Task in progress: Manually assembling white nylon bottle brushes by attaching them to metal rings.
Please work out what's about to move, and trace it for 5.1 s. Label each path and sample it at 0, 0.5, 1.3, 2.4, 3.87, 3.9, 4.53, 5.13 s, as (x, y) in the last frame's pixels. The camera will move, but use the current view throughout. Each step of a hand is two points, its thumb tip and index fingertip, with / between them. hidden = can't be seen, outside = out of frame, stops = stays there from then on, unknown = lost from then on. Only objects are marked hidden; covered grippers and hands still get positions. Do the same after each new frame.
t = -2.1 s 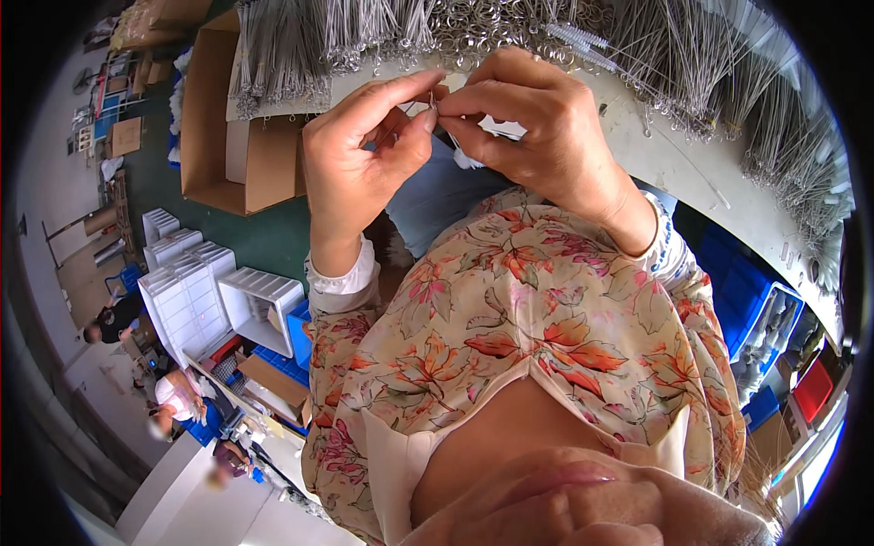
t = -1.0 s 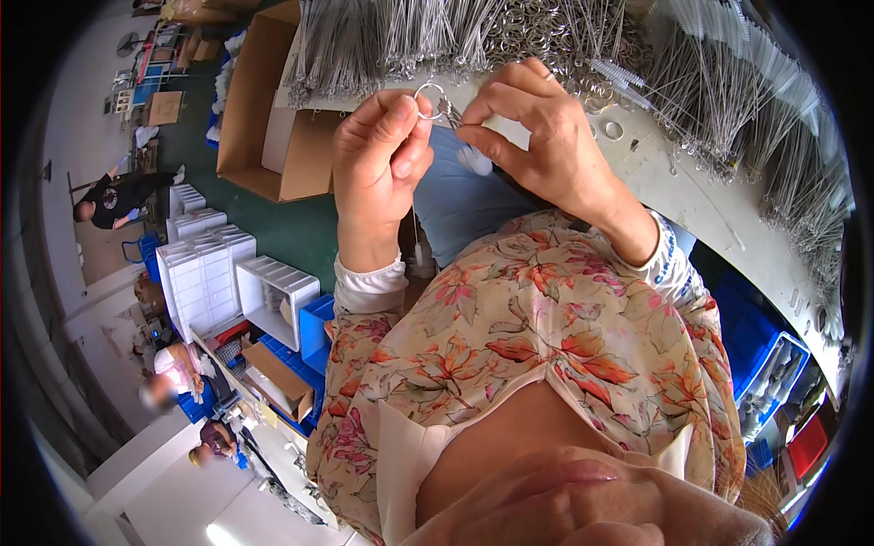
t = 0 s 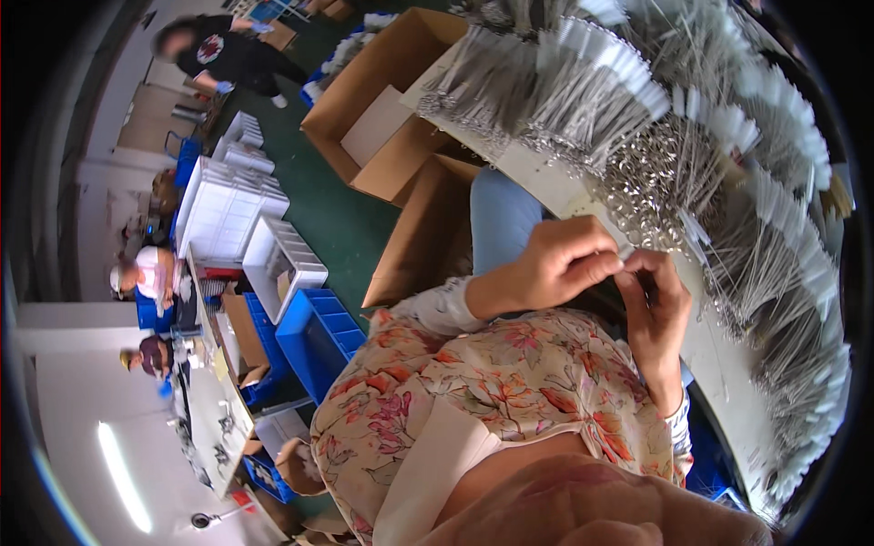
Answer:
white bottle brush set on metal ring: (631, 262) (701, 344) (498, 204) (426, 293) hidden hidden hidden hidden
left hand: (615, 260)/(606, 257) (631, 258)/(617, 278) (491, 223)/(484, 204) (464, 297)/(462, 298) (687, 119)/(685, 112) (679, 131)/(680, 124) (696, 196)/(686, 186) outside
right hand: (623, 276)/(629, 266) (660, 266)/(664, 264) (543, 197)/(518, 199) (561, 253)/(551, 250) (614, 298)/(611, 294) (616, 298)/(613, 294) (696, 260)/(700, 249) (696, 256)/(702, 251)

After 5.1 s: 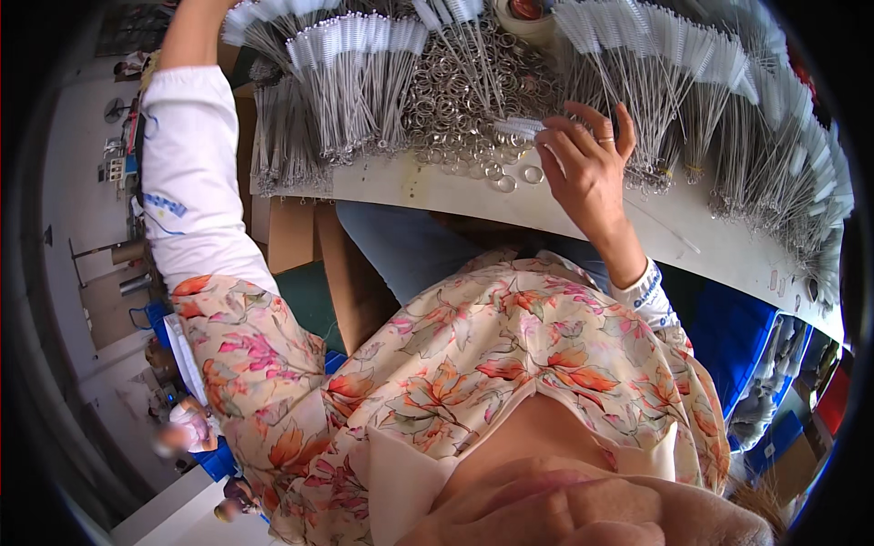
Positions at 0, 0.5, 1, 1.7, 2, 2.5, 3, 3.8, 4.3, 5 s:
white bottle brush set on metal ring: hidden hidden (358, 177) (335, 206) (330, 216) (343, 297) (332, 295) (288, 283) (274, 286) (287, 350)
left hand: outside outside (382, 226)/(386, 210) (358, 239)/(364, 231) (373, 244)/(367, 239) (358, 303)/(381, 293) (307, 313)/(311, 305) (249, 302)/(255, 305) (248, 305)/(253, 298) (249, 365)/(256, 353)
right hand: (547, 146)/(547, 140) (365, 97)/(341, 100) (338, 204)/(333, 210) (350, 202)/(350, 199) (342, 211)/(346, 213) (348, 288)/(336, 289) (368, 361)/(346, 360) (640, 201)/(635, 196) (550, 193)/(531, 181) (270, 329)/(256, 326)

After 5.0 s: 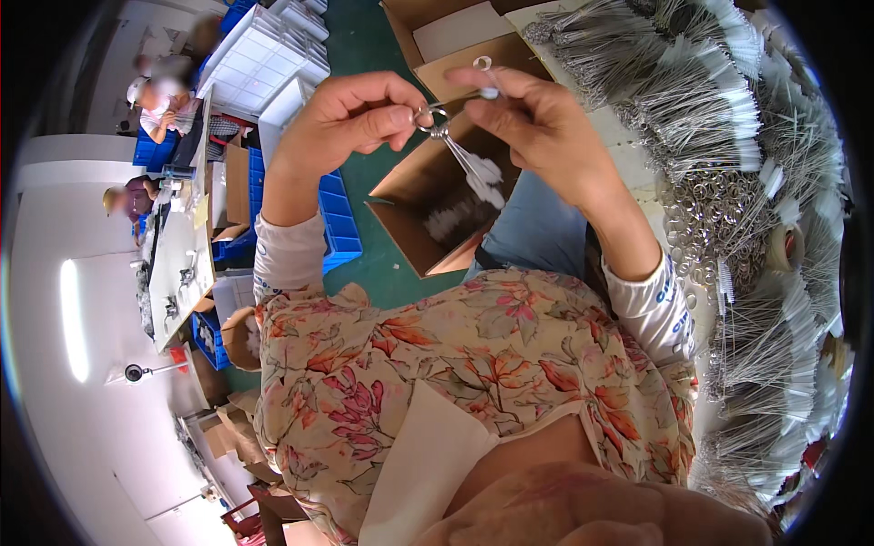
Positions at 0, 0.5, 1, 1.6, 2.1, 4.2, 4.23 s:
white bottle brush set on metal ring: (462, 153) (455, 224) (410, 106) (533, 126) (555, 171) (616, 150) (619, 150)
single thin wire brush: (488, 85) (501, 144) (512, 211) (591, 131) (607, 139) hidden hidden
left hand: (405, 108)/(422, 109) (427, 159)/(438, 172) (381, 99)/(380, 95) (516, 116)/(522, 107) (552, 108)/(555, 100) (599, 153)/(610, 145) (600, 159)/(612, 151)
right hand: (477, 118)/(460, 94) (463, 176)/(444, 160) (485, 181)/(455, 138) (537, 143)/(540, 134) (559, 148)/(560, 135) (620, 154)/(621, 156) (622, 152)/(623, 156)

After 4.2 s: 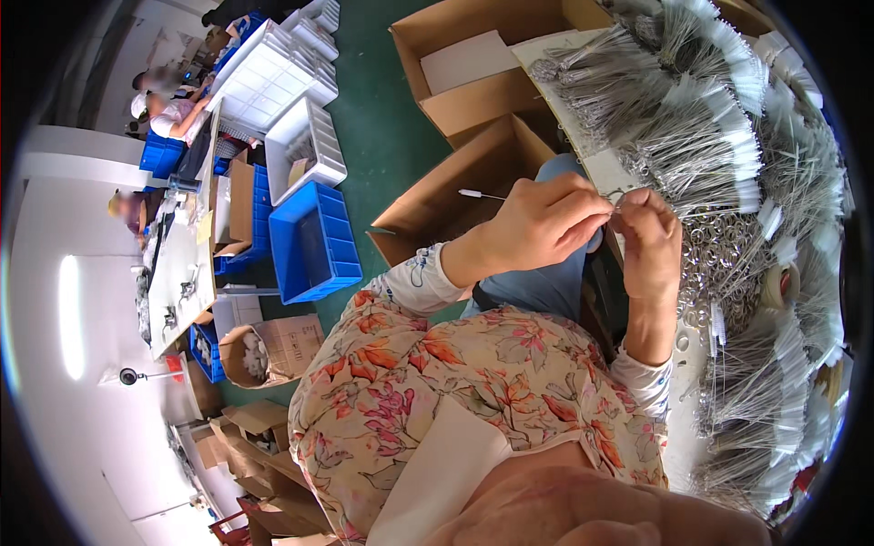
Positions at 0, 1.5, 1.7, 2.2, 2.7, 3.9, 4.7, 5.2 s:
white bottle brush set on metal ring: (615, 205) (605, 275) (591, 264) (532, 223) (543, 217) (520, 197) (450, 217) hidden
single thin wire brush: (494, 197) hidden hidden hidden hidden (482, 178) (472, 207) (468, 218)
left hand: (596, 214)/(607, 208) (520, 223)/(519, 235) (501, 257)/(495, 271) (519, 204)/(519, 216) (537, 235)/(535, 237) (509, 165)/(521, 175) (489, 233)/(489, 231) (527, 242)/(521, 240)
right hand: (618, 205)/(619, 209) (541, 245)/(539, 237) (524, 273)/(512, 267) (538, 219)/(541, 210) (556, 212)/(555, 208) (528, 196)/(536, 184) (579, 243)/(568, 242) (569, 243)/(554, 252)

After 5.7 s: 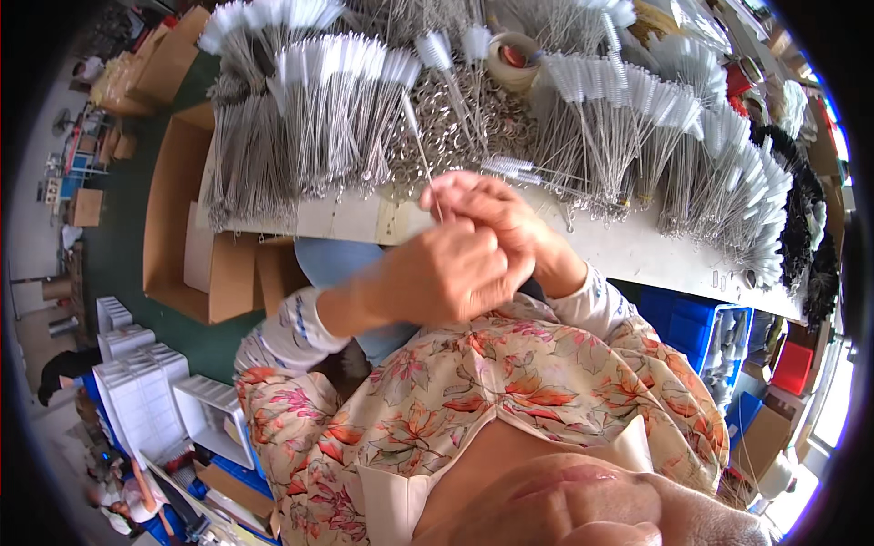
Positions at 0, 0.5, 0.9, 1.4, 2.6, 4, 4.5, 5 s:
white bottle brush set on metal ring: hidden hidden hidden hidden hidden (395, 178) (354, 208) (305, 251)
single thin wire brush: hidden hidden hidden hidden hidden (470, 145) (416, 166) (342, 218)
left hand: (495, 281)/(520, 264) outside (379, 123)/(396, 99) (375, 157)/(384, 141) (474, 122)/(446, 130) (423, 246)/(418, 222) (393, 269)/(386, 251) (349, 306)/(342, 288)
right hand: (450, 186)/(430, 197) (520, 268)/(518, 270) (512, 263)/(517, 263) (587, 249)/(588, 248) (545, 258)/(549, 252) (441, 204)/(427, 197) (386, 243)/(381, 240) (330, 284)/(331, 283)

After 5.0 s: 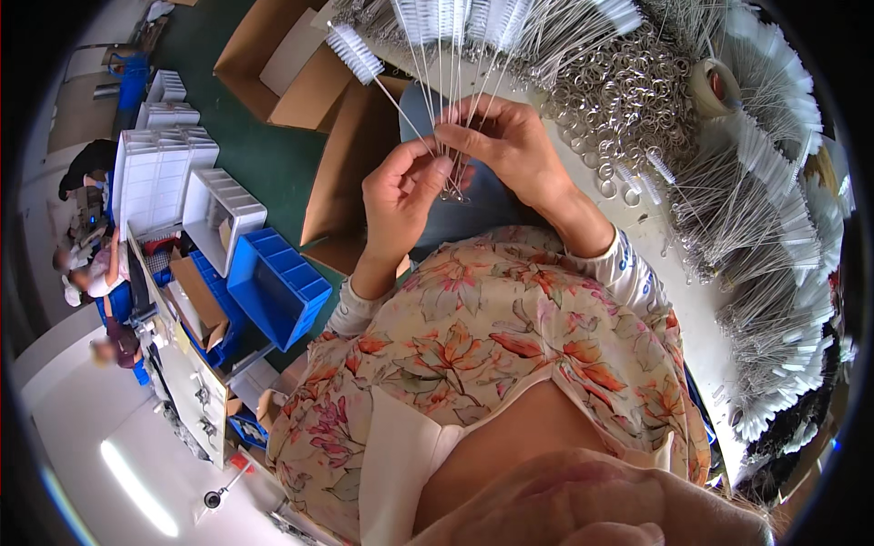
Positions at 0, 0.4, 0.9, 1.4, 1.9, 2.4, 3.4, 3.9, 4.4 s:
white bottle brush set on metal ring: (437, 85) (429, 101) (367, 135) (323, 172) (342, 169) (339, 169) (337, 164) (333, 163) (345, 162)
single thin wire brush: (498, 79) (489, 94) hidden hidden hidden hidden hidden hidden hidden
left hand: (445, 163)/(447, 143) (425, 163)/(424, 152) (400, 186)/(391, 173) (362, 195)/(358, 184) (381, 193)/(380, 182) (372, 190)/(352, 190) (373, 196)/(353, 193) (360, 192)/(340, 191) (371, 197)/(337, 191)
right hand: (444, 129)/(442, 130) (442, 129)/(438, 126) (380, 135)/(381, 125) (344, 158)/(360, 139) (360, 159)/(363, 147) (391, 187)/(378, 172) (383, 198)/(374, 178) (379, 191)/(373, 172) (382, 183)/(381, 167)

